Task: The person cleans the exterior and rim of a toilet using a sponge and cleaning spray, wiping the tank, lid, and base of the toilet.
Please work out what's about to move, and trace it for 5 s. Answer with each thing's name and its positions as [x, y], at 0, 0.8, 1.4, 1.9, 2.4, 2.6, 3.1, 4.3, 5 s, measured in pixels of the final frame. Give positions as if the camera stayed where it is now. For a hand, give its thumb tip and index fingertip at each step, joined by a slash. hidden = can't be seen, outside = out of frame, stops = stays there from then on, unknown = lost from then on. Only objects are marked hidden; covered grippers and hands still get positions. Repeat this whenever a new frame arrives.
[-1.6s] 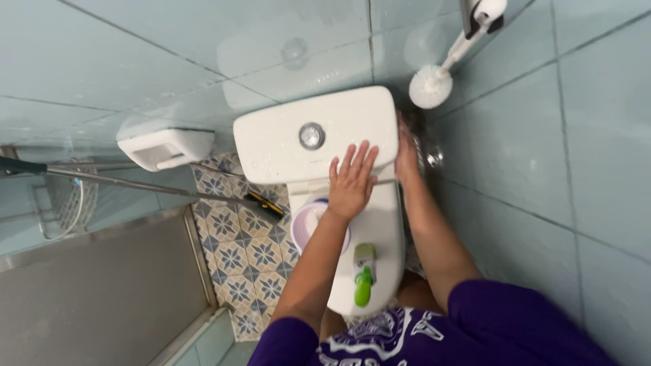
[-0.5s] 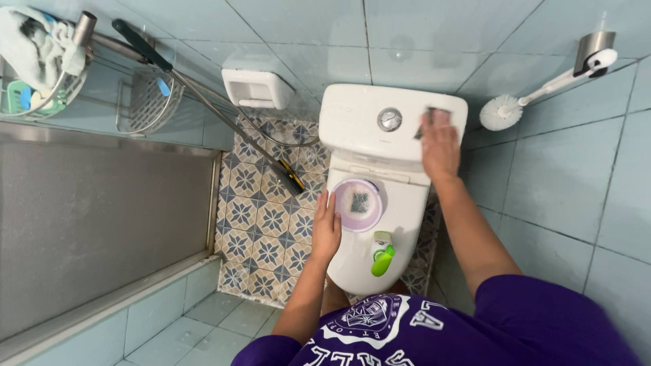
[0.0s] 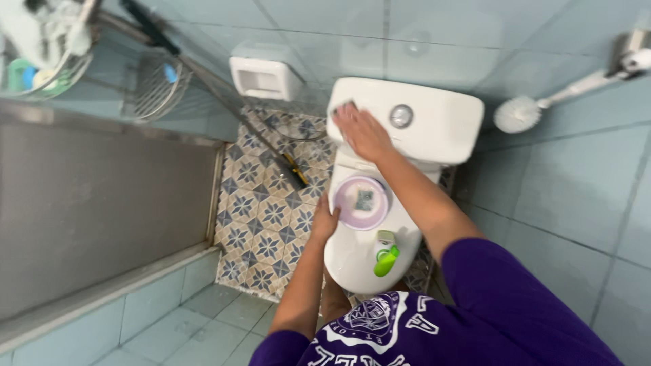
dark scouring pad: [345, 109] [383, 166] [395, 179] [381, 178] [372, 170] [355, 165] [373, 167] [363, 165] [432, 184]
lilac plastic basin: [361, 202] [361, 204] [352, 207] stops
left hand: [339, 206]/[324, 190] [340, 205]/[336, 206] [333, 215]/[327, 213] [331, 216]/[322, 209] stops
right hand: [351, 135]/[340, 113] [387, 186]/[378, 171] [403, 184]/[401, 182] [390, 182]/[382, 176] [381, 176]/[377, 171] [367, 173]/[356, 167] [386, 174]/[377, 166] [367, 172]/[367, 167] [438, 184]/[436, 181]

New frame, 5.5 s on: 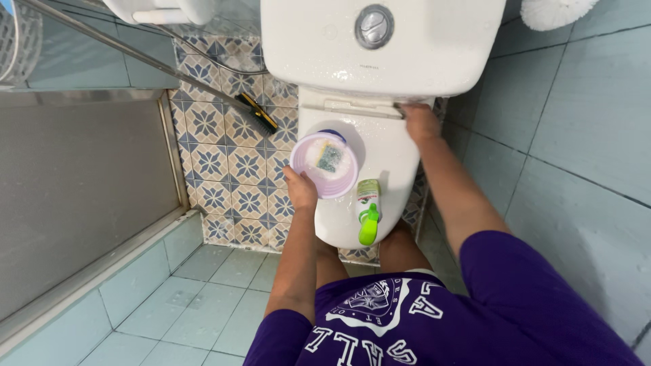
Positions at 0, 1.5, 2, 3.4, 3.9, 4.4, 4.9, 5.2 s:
dark scouring pad: [401, 109] [332, 101] [350, 104] [405, 107] [422, 106] [338, 142] [436, 104] [405, 107]
lilac plastic basin: [324, 165] [327, 163] [327, 164] [340, 159] [341, 157] [338, 154] [343, 158] [341, 161]
left hand: [304, 171]/[290, 165] [305, 170]/[293, 166] [304, 170]/[292, 165] [315, 166]/[302, 159] [316, 165]/[304, 158] [318, 168]/[305, 157] [326, 171]/[307, 155] [325, 173]/[311, 158]
right hand: [408, 111]/[397, 105] [339, 117]/[337, 99] [358, 120]/[356, 105] [403, 111]/[405, 105] [435, 101]/[436, 95] [343, 164]/[334, 160] [433, 112]/[440, 102] [407, 109]/[409, 102]

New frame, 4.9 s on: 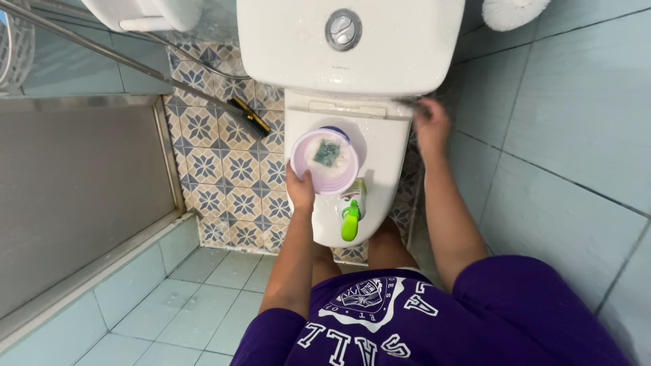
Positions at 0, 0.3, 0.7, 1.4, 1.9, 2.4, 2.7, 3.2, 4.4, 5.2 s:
dark scouring pad: [413, 107] [386, 111] [301, 106] [291, 102] [294, 101] [329, 141] [319, 152] [358, 110] [383, 110] [336, 108]
lilac plastic basin: [324, 161] [324, 164] [323, 161] [308, 167] [309, 167] [321, 151] [324, 155] [313, 168] stops
left hand: [308, 173]/[289, 158] [308, 176]/[295, 161] [307, 175]/[293, 161] [294, 184]/[280, 172] [295, 185]/[281, 173] [303, 168]/[290, 152] [304, 167]/[292, 150] [291, 175]/[279, 161] stops
right hand: [411, 115]/[416, 105] [388, 113]/[389, 106] [315, 113]/[309, 106] [307, 112]/[302, 108] [306, 109]/[303, 106] [321, 163]/[320, 158] [331, 157]/[328, 147] [360, 112]/[360, 106] [396, 125]/[386, 115] [368, 139]/[359, 129]

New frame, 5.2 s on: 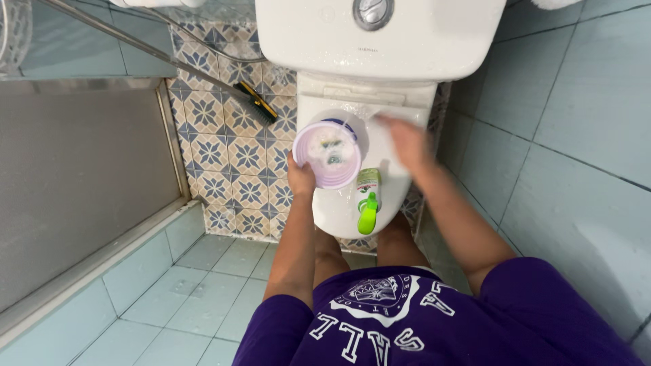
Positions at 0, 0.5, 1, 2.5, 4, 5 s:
dark scouring pad: [354, 96] [328, 95] [400, 103] [338, 135] [306, 86] [315, 92]
right hand: [390, 130]/[381, 119] [343, 99]/[332, 94] [408, 109]/[402, 105] [352, 137]/[343, 132] [316, 93]/[308, 90] [327, 103]/[324, 88]

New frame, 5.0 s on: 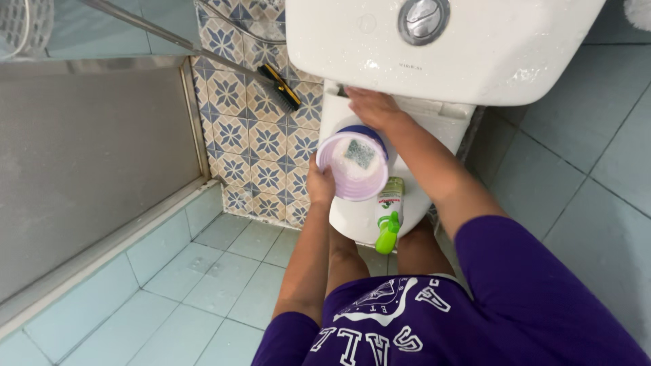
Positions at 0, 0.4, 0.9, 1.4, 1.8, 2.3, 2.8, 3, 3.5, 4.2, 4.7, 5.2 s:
dark scouring pad: [344, 91] [426, 103] [435, 98] [451, 101] [482, 95] [401, 98] [377, 89] [398, 87] [398, 89] [365, 83] [388, 80] hidden
left hand: [328, 167]/[317, 150] [328, 168]/[316, 151] [327, 167]/[316, 150] [326, 167]/[316, 151] [327, 167]/[317, 151] [326, 166]/[314, 150] [328, 164]/[316, 148] [328, 165]/[319, 148] [330, 164]/[322, 148] [333, 166]/[324, 148] [338, 168]/[326, 147] [339, 161]/[331, 147]
right hand: [356, 105]/[354, 87] [434, 113]/[432, 104] [437, 103]/[448, 103] [458, 104]/[462, 104] [482, 89]/[488, 86] [408, 99]/[411, 97] [434, 82]/[393, 69] [447, 87]/[405, 89] [414, 81]/[404, 72] [389, 102]/[375, 89] [394, 81]/[369, 76] [406, 88]/[379, 83]

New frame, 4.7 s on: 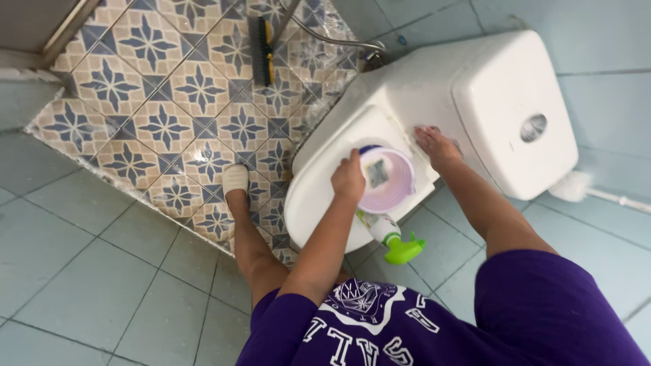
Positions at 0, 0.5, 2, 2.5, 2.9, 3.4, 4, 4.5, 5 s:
dark scouring pad: [419, 130] hidden hidden [482, 119] [526, 191] [421, 149] [408, 117] [418, 115] [429, 112]
right hand: [423, 134]/[407, 117] [424, 143]/[407, 126] [428, 83]/[435, 65] [473, 136]/[494, 114] [538, 187]/[534, 171] [448, 143]/[438, 128] [415, 132]/[410, 127] [367, 178]/[368, 176] [447, 142]/[430, 125]

